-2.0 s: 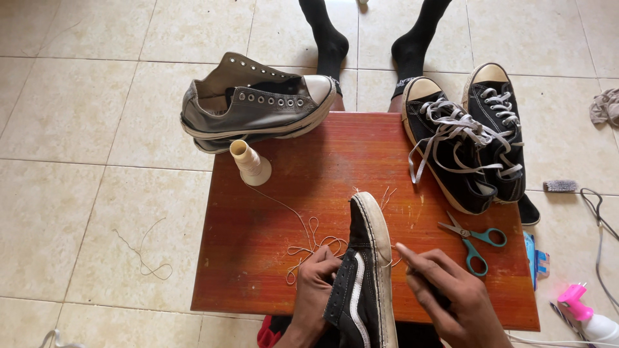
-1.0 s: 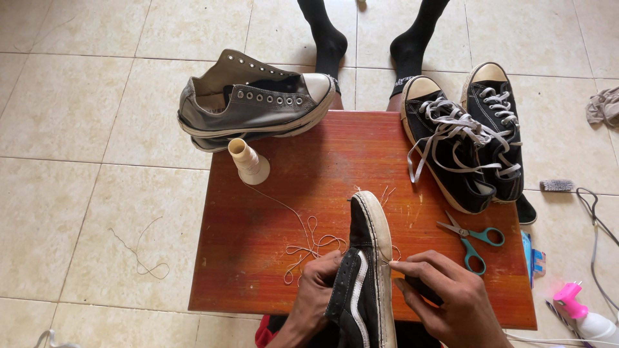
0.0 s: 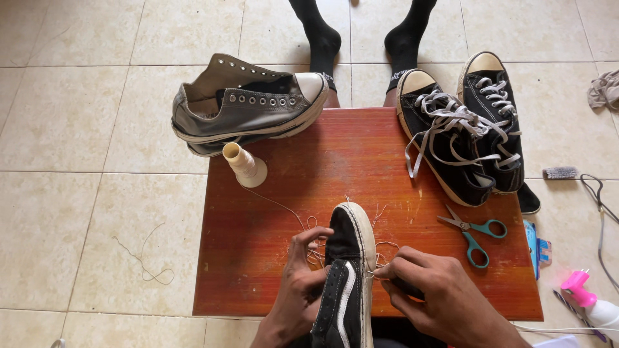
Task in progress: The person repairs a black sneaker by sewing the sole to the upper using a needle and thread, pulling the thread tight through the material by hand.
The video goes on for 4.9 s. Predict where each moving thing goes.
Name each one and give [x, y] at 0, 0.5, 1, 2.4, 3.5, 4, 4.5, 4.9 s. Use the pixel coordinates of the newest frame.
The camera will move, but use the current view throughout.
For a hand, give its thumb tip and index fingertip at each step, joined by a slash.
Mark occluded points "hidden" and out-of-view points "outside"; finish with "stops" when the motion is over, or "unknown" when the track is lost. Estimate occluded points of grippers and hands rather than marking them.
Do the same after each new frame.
black-handled sewing awl: [404, 285] [412, 286] [407, 290] [393, 290] [402, 292] [402, 293] [399, 293] [393, 291]
left hand: [338, 286]/[333, 294] [362, 281]/[351, 285] [364, 278]/[355, 286] [360, 282]/[346, 295] outside/[325, 345] [336, 339]/[328, 338] [357, 288]/[350, 298] [350, 290]/[351, 287]
right hand: [388, 286]/[378, 279] [396, 285]/[407, 290] [394, 292]/[392, 292] [381, 295]/[381, 292] [382, 292]/[383, 290] [380, 292]/[383, 291] stops

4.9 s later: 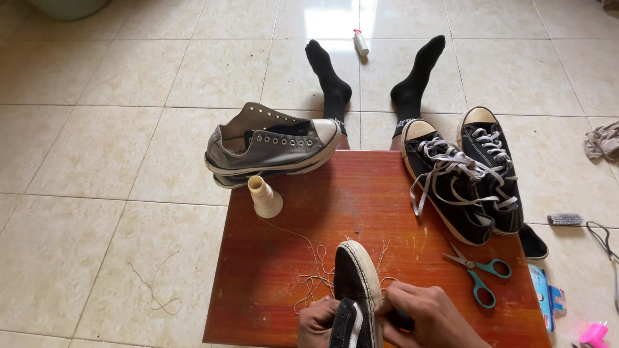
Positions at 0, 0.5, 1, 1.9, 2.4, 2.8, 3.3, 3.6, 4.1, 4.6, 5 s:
black sneaker with white side stripe: [356, 302] [354, 300] [352, 298] [347, 306] [348, 308] [349, 309] [345, 307] [345, 307] [350, 306] [355, 308] [366, 310]
black-handled sewing awl: [399, 320] [392, 322] hidden hidden [399, 315] [407, 310] [413, 308] [405, 320] [403, 322] [412, 315] [425, 319]
cream sewing thread: [315, 279] [315, 281] [315, 281] [315, 281] [313, 279] [317, 278] [376, 293] [374, 292] [370, 308] [378, 312] [392, 323]
left hand: [357, 321]/[357, 318] [356, 332]/[348, 323] [344, 315]/[342, 328] [347, 316]/[337, 326] [345, 316]/[342, 322] [345, 315]/[338, 329] [338, 309]/[331, 320] [344, 311]/[336, 322] [348, 314]/[337, 324] stops
right hand: [382, 323]/[389, 318] [386, 324]/[384, 317] [386, 306]/[385, 309] [369, 325]/[395, 299] [367, 311]/[370, 306] [386, 299]/[382, 310] [394, 300]/[389, 304] [370, 318]/[374, 305] [376, 317]/[388, 335] [390, 309]/[393, 325] [401, 316]/[402, 328]

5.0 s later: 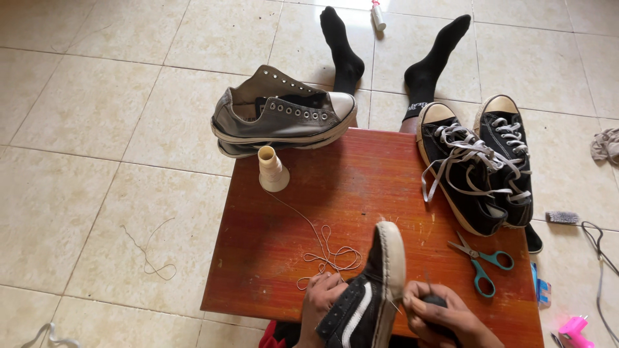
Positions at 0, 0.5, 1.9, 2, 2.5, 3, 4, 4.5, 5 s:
black sneaker with white side stripe: [370, 290] [354, 284] [366, 280] [364, 282] [365, 282] [365, 282] [351, 287] [351, 285] [354, 283]
black-handled sewing awl: [434, 304] [411, 292] [417, 294] [415, 296] [452, 310] [571, 316] outside [464, 247] [420, 276]
cream sewing thread: [399, 305] [382, 266] [389, 270] [388, 272] [401, 286] [434, 290] [429, 265] [396, 254] [388, 267]
left hand: [350, 295]/[343, 305] [346, 292]/[330, 307] [351, 292]/[345, 301] [354, 291]/[351, 301] [350, 291]/[345, 302] [349, 291]/[344, 303] [336, 286]/[326, 295] stops
right hand: [411, 300]/[409, 311] [388, 297]/[377, 290] [388, 286]/[387, 274] [383, 288]/[380, 281] [429, 297]/[435, 313] [583, 331]/[528, 281] [594, 241]/[584, 244] [452, 245]/[443, 213] [384, 273]/[389, 270]

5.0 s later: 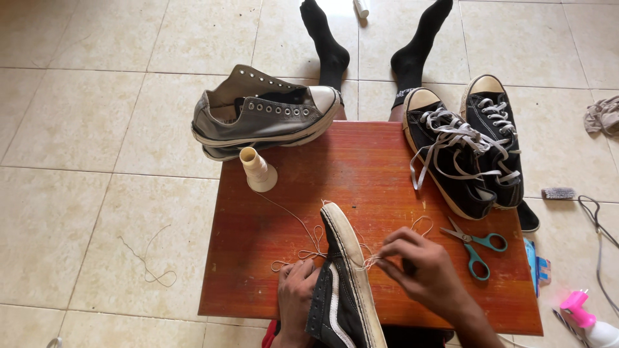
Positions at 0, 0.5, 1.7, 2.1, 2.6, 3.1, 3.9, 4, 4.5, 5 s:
black sneaker with white side stripe: [344, 277] [343, 278] [358, 279] [360, 279] [369, 281] [366, 280] [354, 279] [350, 278] [354, 280] [356, 281]
black-handled sewing awl: [409, 266] [521, 254] [442, 292] [450, 292] [428, 293] [422, 292] [414, 296] [409, 296] [413, 292] [423, 273]
cream sewing thread: [377, 259] [405, 265] [394, 284] [397, 278] [401, 274] [396, 279] [387, 280] [383, 281] [384, 275] [396, 273]
left hand: [327, 277]/[324, 288] [327, 276]/[323, 291] [338, 276]/[321, 293] [299, 268]/[289, 289] [299, 297]/[284, 291] [367, 290]/[364, 296] [352, 285]/[343, 299] [351, 283]/[341, 295] [358, 285]/[341, 296] [354, 283]/[336, 295]
right hand: [373, 265]/[378, 262] [541, 230]/[529, 234] [421, 286]/[417, 292] [431, 277]/[425, 283] [432, 282]/[426, 285] [427, 288]/[421, 291] [414, 293]/[409, 297] [409, 294]/[403, 298] [407, 285]/[401, 287] [426, 262]/[403, 246]

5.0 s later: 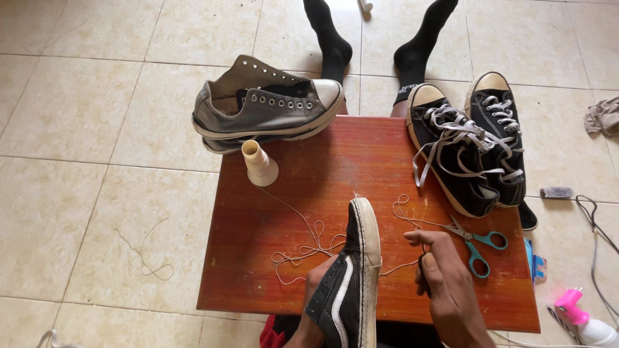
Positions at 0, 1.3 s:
black-handled sewing awl: [425, 268] [414, 281]
right hand: [428, 256]/[405, 240] [392, 283]/[384, 268]

